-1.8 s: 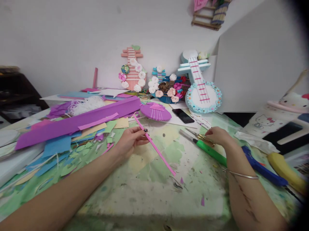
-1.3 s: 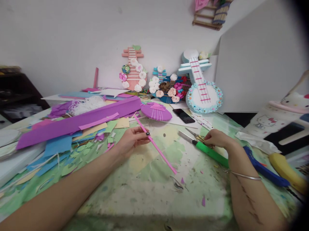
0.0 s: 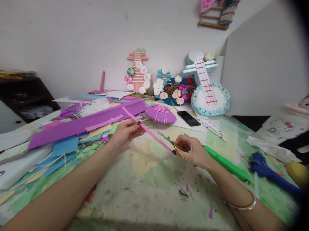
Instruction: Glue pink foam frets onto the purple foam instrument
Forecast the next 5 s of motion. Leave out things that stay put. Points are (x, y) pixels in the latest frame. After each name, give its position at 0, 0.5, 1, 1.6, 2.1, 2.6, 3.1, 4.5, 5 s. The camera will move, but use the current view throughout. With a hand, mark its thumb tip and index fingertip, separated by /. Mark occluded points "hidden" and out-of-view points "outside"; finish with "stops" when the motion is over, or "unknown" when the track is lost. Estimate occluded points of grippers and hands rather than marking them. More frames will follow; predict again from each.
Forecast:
pink foam strip: (148, 130) (139, 123) (138, 123) (136, 122) (136, 123) (135, 122) (135, 123) (140, 126) (140, 126)
gold-handled scissors: (175, 144) (176, 144) (174, 143) (173, 144) (173, 145) (171, 149) (171, 149) (168, 150) (168, 151)
left hand: (143, 124)/(142, 124) (129, 117)/(127, 116) (128, 116)/(127, 115) (128, 116)/(127, 114) (127, 116)/(127, 114) (126, 115)/(126, 114) (125, 115)/(127, 113) (133, 118)/(133, 119) (133, 118)/(133, 118)
right hand: (175, 151)/(178, 150) (177, 151)/(182, 149) (177, 152)/(182, 149) (176, 152)/(180, 150) (175, 153)/(180, 150) (171, 155)/(176, 155) (170, 157)/(176, 156) (165, 157)/(175, 157) (164, 157)/(175, 156)

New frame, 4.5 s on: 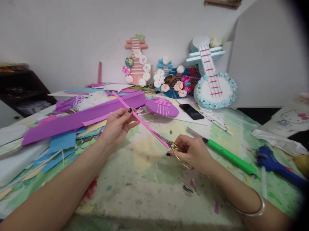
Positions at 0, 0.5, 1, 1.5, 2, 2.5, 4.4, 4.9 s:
pink foam strip: (141, 120) (141, 120) (140, 119) (143, 120) (133, 128) (141, 106) (176, 162) (175, 163)
gold-handled scissors: (172, 145) (172, 145) (173, 144) (182, 135) (182, 110) hidden hidden hidden
purple foam instrument: (162, 107) (162, 107) (162, 107) (162, 107) (162, 106) hidden (155, 149) (155, 149)
left hand: (133, 111)/(132, 112) (132, 111)/(132, 111) (131, 109)/(130, 110) (133, 112)/(133, 112) (134, 111)/(138, 111) (136, 112)/(138, 111) (165, 185)/(174, 180) (179, 177)/(185, 169)
right hand: (168, 152)/(179, 152) (167, 152)/(179, 151) (170, 152)/(180, 151) (176, 140)/(184, 140) (176, 109)/(175, 110) unknown

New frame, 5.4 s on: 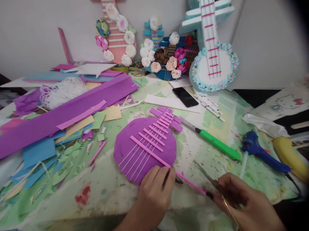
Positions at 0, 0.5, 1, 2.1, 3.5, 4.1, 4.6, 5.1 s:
pink foam strip: (168, 166) (167, 166) (166, 165) (165, 165) (172, 151) (188, 164) (190, 166) (172, 186)
gold-handled scissors: hidden (190, 153) (184, 152) (177, 154) (202, 164) (206, 175) (208, 176) (210, 175)
left hand: (169, 178)/(175, 169) (170, 179)/(175, 169) (170, 179)/(175, 170) (170, 177)/(174, 169) (174, 156)/(174, 156) (188, 168)/(184, 182) (191, 168)/(189, 179) (189, 166)/(187, 174)

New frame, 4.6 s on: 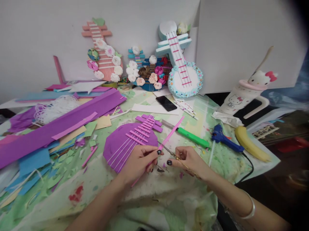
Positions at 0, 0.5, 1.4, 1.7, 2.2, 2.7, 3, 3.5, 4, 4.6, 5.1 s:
pink foam strip: (160, 149) (147, 165) (133, 145) (143, 146) (145, 151) (143, 152) (123, 142) (102, 145) (82, 148) stops
short pink foam strip: hidden (162, 122) (160, 127) (149, 147) (145, 152) (143, 153) (149, 146) (135, 129) (134, 122) (126, 126) (104, 120)
gold-handled scissors: (177, 157) (179, 157) (173, 127) (168, 145) (163, 150) (160, 150) (165, 143) (153, 131) (156, 113) (153, 113) (140, 133)
left hand: (162, 151)/(162, 160) (161, 151)/(161, 159) (134, 134)/(137, 136) (143, 135)/(146, 136) (144, 138)/(146, 138) (143, 138)/(145, 138) (120, 131)/(123, 133) (127, 121)/(131, 121) (128, 126)/(130, 127) (134, 134)/(134, 133) (122, 126)/(119, 124)
right hand: (166, 166)/(182, 161) (169, 161)/(183, 161) (167, 133)/(174, 131) (158, 154)/(170, 150) (151, 161)/(165, 153) (149, 162)/(163, 153) (155, 152)/(167, 147) (150, 140)/(155, 133) (148, 122)/(157, 119) (146, 119)/(154, 120) (136, 144)/(148, 135)

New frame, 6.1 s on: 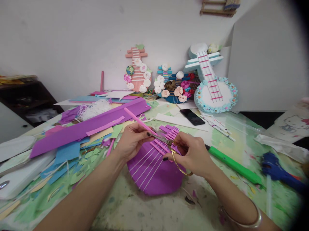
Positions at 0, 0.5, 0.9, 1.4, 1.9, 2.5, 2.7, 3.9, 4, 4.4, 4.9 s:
short pink foam strip: (140, 123) (140, 121) (141, 121) (141, 120) (139, 119) (140, 119) (140, 119) (146, 123) stops
left hand: (154, 133)/(150, 130) (154, 133)/(150, 130) (154, 133)/(150, 129) (153, 131)/(148, 130) (150, 128)/(146, 128) (151, 128)/(146, 128) (151, 128)/(146, 128) (157, 133)/(151, 133) stops
right hand: (164, 155)/(179, 149) (164, 155)/(178, 149) (164, 154)/(179, 150) (164, 153)/(179, 149) (164, 154)/(180, 149) (164, 153)/(181, 150) (163, 151)/(181, 150) (163, 149)/(179, 151) (163, 149)/(179, 151) (163, 149)/(179, 150) (161, 151)/(179, 151)

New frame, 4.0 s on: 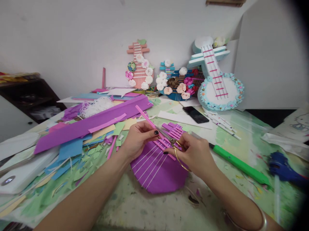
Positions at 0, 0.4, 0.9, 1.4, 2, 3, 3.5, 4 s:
short pink foam strip: (149, 121) (149, 121) (149, 122) (150, 122) (154, 125) (157, 129) stops
left hand: (162, 132)/(155, 131) (161, 131)/(155, 131) (162, 132)/(156, 132) (162, 133)/(156, 132) (165, 136)/(159, 135) (168, 140)/(164, 138) stops

